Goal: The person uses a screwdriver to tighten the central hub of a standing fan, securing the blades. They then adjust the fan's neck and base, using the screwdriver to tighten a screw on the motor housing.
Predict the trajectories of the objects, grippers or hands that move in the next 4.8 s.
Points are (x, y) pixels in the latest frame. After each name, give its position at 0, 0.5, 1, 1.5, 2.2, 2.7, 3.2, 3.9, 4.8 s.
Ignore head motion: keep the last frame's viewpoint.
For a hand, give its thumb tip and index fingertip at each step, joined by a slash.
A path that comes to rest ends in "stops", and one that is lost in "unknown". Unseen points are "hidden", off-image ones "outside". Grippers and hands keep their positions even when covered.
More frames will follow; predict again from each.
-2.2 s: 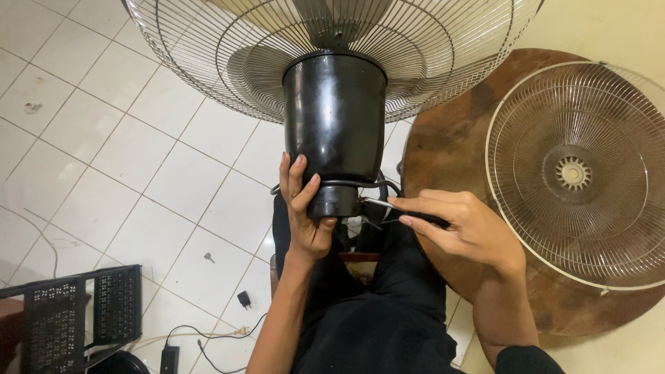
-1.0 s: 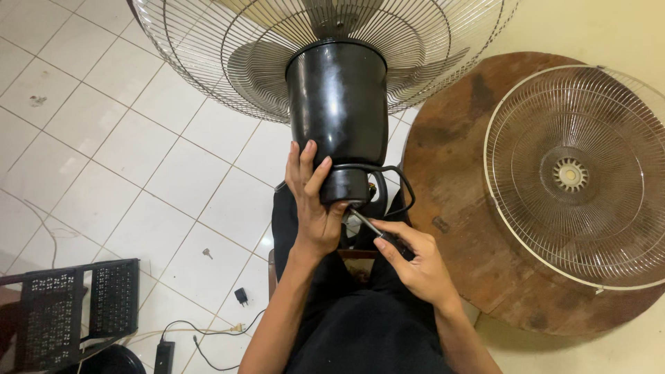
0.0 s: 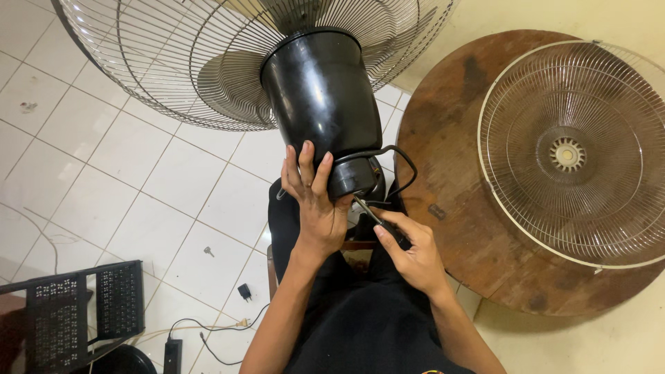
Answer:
black standing fan: (318, 78) (319, 77) (319, 77) (319, 77) (319, 76) (318, 76) (328, 67) (332, 69) (311, 81)
black-handled screwdriver: (382, 223) (382, 222) (382, 221) (382, 221) (383, 219) (403, 216) (410, 208) (414, 206) (386, 218)
right hand: (377, 229)/(373, 212) (379, 228)/(375, 211) (379, 228)/(376, 211) (379, 228)/(375, 211) (382, 224)/(374, 210) (400, 224)/(393, 205) (406, 217)/(401, 196) (416, 217)/(409, 198) (390, 228)/(385, 214)

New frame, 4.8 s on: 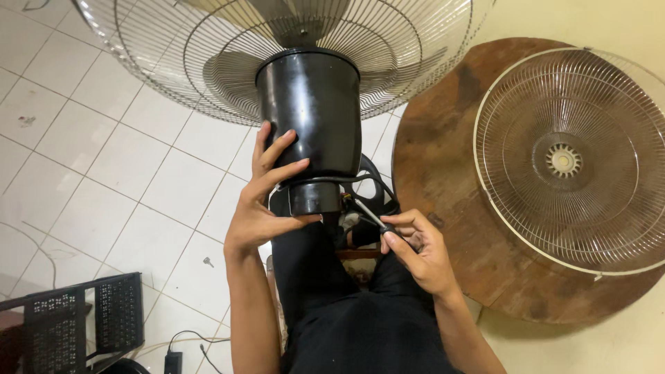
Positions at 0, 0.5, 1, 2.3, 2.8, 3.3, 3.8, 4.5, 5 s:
black standing fan: (309, 95) (303, 93) (304, 94) (314, 92) (315, 93) (314, 93) (314, 88) (321, 86) (325, 89)
black-handled screwdriver: (384, 226) (373, 224) (379, 222) (390, 237) (384, 229) (383, 230) (395, 223) (397, 223) (395, 214)
left hand: (317, 226)/(307, 168) (310, 224)/(296, 172) (312, 224)/(298, 173) (350, 213)/(338, 162) (355, 211)/(341, 163) (351, 210)/(340, 163) (350, 196)/(343, 153) (361, 180)/(350, 141) (372, 181)/(356, 139)
right hand: (389, 237)/(383, 222) (376, 231)/(371, 221) (376, 227)/(373, 215) (394, 240)/(390, 231) (388, 234)/(384, 225) (386, 237)/(383, 226) (399, 227)/(396, 218) (404, 230)/(398, 217) (397, 223)/(395, 208)

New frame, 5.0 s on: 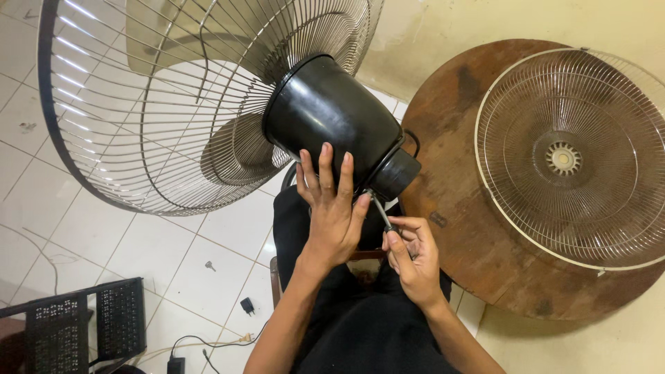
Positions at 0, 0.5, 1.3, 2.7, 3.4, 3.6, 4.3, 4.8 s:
black standing fan: (317, 105) (323, 116) (319, 113) (295, 111) (290, 116) stops
black-handled screwdriver: (390, 226) (393, 219) (377, 236) (375, 217) (363, 218) (359, 223) (364, 229) (359, 244)
left hand: (366, 195)/(348, 155) (389, 202)/(367, 158) (371, 198)/(364, 163) (336, 231)/(289, 171) (343, 225)/(303, 182) (340, 229)/(300, 184) (339, 231)/(301, 185) (295, 238)/(301, 184)
right hand: (392, 236)/(390, 221) (397, 233)/(398, 221) (381, 238)/(367, 233) (375, 233)/(373, 205) (359, 235)/(359, 202) (355, 238)/(354, 205) (358, 243)/(357, 210) (357, 257)/(349, 225)

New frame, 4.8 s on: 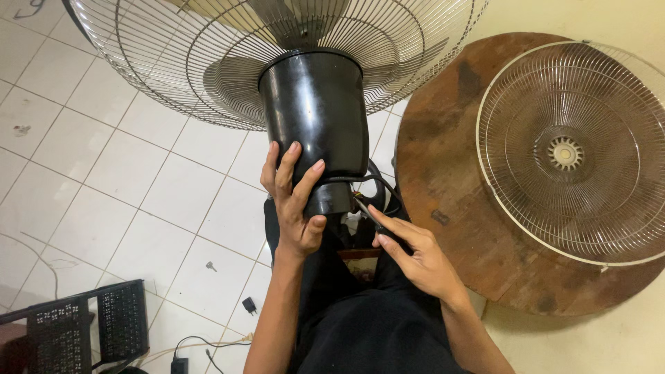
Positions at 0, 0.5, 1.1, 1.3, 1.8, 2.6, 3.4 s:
black-handled screwdriver: (381, 225) (386, 237) (361, 240) (364, 239) (365, 239) (371, 231) (371, 229)
right hand: (379, 239)/(370, 207) (382, 250)/(371, 218) (360, 252)/(349, 220) (360, 250)/(351, 218) (363, 248)/(354, 220) (368, 240)/(356, 215) (366, 237)/(357, 215)

